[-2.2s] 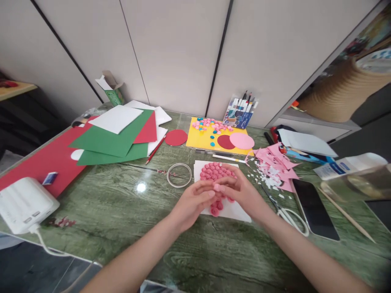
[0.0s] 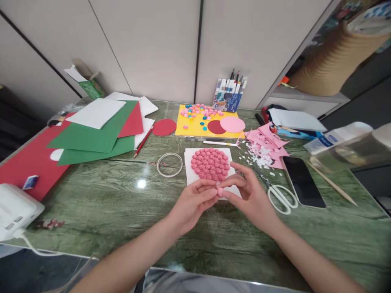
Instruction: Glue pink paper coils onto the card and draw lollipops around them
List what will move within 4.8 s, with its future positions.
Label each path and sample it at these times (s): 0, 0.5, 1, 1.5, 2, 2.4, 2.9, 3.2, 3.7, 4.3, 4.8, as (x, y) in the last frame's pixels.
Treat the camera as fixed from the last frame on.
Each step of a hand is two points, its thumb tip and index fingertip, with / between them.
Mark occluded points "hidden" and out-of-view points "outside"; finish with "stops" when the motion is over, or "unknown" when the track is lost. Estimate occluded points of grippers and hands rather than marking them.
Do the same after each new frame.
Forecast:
pink paper coil: (220, 191) (220, 192) (219, 188) (218, 190) (218, 191) (218, 190) (217, 191) (217, 193) (215, 193) (220, 191) (195, 177)
left hand: (217, 190)/(215, 184) (220, 191)/(218, 190) (220, 191)/(217, 187) (220, 191)/(218, 188) (219, 192)/(217, 189) (219, 192)/(218, 189) (220, 194)/(214, 192) (222, 195)/(213, 192) (220, 193)/(212, 191) (220, 194)/(218, 190) (198, 177)/(189, 172)
right hand: (222, 191)/(229, 165) (227, 194)/(227, 179) (228, 196)/(221, 194) (232, 194)/(220, 192) (236, 194)/(220, 191) (236, 194)/(220, 190) (234, 198)/(220, 193) (234, 196)/(220, 193) (229, 196)/(219, 189) (225, 192)/(219, 181) (238, 180)/(235, 168)

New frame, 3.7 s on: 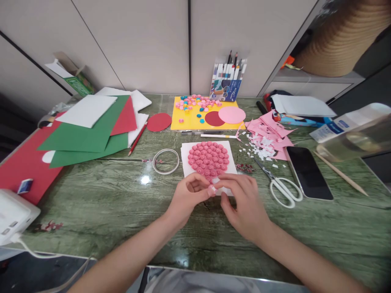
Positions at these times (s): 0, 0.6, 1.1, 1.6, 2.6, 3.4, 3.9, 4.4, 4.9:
pink paper coil: (211, 190) (217, 188) (188, 175) (210, 189) (215, 188) (216, 191) (216, 191) (214, 187) (219, 192)
left hand: (217, 191)/(209, 188) (216, 192)/(213, 187) (191, 175)/(182, 169) (215, 193)/(206, 189) (217, 192)/(218, 187) (216, 194)/(219, 189) (219, 196)/(216, 190) (218, 190)/(212, 187) (211, 202)/(225, 195)
right hand: (227, 193)/(215, 186) (223, 188)/(217, 177) (237, 175)/(234, 162) (231, 181)/(229, 172) (221, 192)/(223, 194) (222, 193)/(223, 197) (227, 188)/(229, 196) (272, 154)/(267, 147) (225, 189)/(227, 196)

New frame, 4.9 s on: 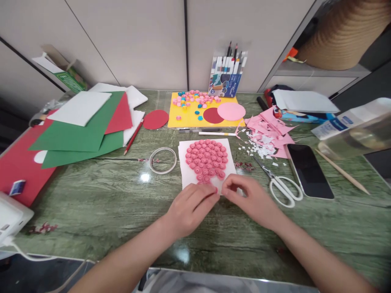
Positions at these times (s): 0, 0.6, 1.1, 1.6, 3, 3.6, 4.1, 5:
left hand: (209, 203)/(223, 197) (218, 215)/(225, 209) (197, 191)/(205, 190) (198, 197)/(204, 195) (197, 197)/(204, 194) (200, 202)/(211, 192) (202, 201)/(210, 192) (177, 169)/(176, 168)
right hand: (224, 190)/(226, 197) (226, 199)/(227, 204) (221, 194)/(222, 198) (218, 193)/(220, 197) (217, 192)/(219, 196) (217, 191)/(218, 196) (236, 170)/(234, 176) (245, 158)/(240, 160)

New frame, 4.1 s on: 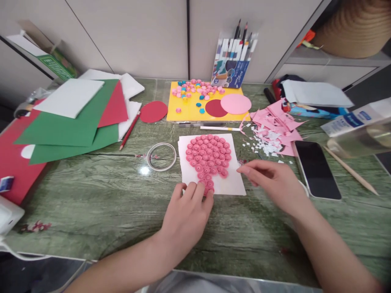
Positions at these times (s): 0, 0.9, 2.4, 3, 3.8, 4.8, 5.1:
roll of thin white tape: (161, 156) (163, 151) (200, 180) (202, 189) (162, 159) stops
pink paper coil: hidden hidden hidden hidden hidden (225, 184) (238, 195)
left hand: (203, 202)/(211, 191) (176, 167)/(176, 166) (210, 201)/(209, 205) (214, 221)/(214, 227) (177, 164)/(172, 163) (214, 193)/(221, 180) (235, 202)/(242, 198)
right hand: (240, 169)/(238, 176) (251, 156)/(244, 159) (227, 194)/(225, 196) (233, 198)/(233, 203) (213, 94)/(212, 80) (225, 182)/(236, 142) (237, 195)/(251, 161)

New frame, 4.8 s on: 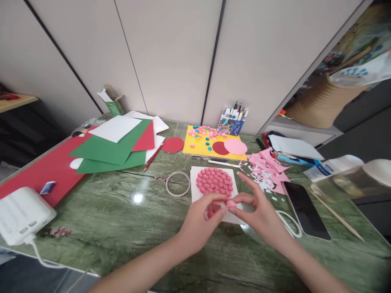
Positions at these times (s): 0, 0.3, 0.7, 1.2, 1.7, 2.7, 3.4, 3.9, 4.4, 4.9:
pink paper coil: (231, 205) (240, 213) (239, 205) (226, 200) (229, 202) (228, 203) (229, 206) (232, 208) (232, 210) (232, 214)
left hand: (223, 211)/(228, 201) (238, 218)/(243, 215) (239, 207)/(239, 206) (227, 197)/(222, 194) (228, 200)/(223, 197) (230, 201)/(225, 199) (233, 207)/(228, 201) (237, 211)/(230, 200) (236, 212)/(230, 202) (237, 215)/(231, 204)
right hand: (230, 204)/(238, 175) (239, 215)/(248, 189) (238, 209)/(248, 185) (240, 205)/(244, 189) (239, 215)/(232, 208) (241, 212)/(229, 205) (243, 214)/(233, 207) (243, 206)/(239, 203) (236, 214)/(236, 214) (236, 217)/(235, 217)

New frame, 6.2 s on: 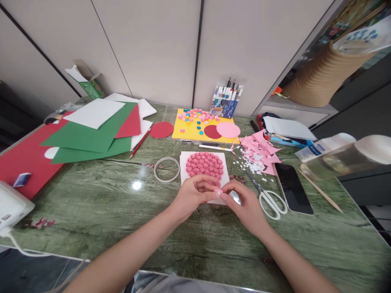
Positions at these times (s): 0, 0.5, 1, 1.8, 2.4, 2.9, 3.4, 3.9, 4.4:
left hand: (222, 195)/(218, 183) (223, 200)/(220, 185) (222, 204)/(221, 188) (220, 190)/(215, 179) (220, 193)/(217, 181) (218, 192)/(218, 182) (219, 194)/(219, 184) (220, 192)/(218, 181) (223, 195)/(219, 184)
right hand: (221, 194)/(222, 197) (221, 196)/(222, 200) (220, 199)/(221, 203) (230, 214)/(228, 212) (235, 216)/(232, 213) (233, 217)/(227, 213) (237, 214)/(230, 210) (238, 221)/(232, 216) (238, 219)/(233, 216)

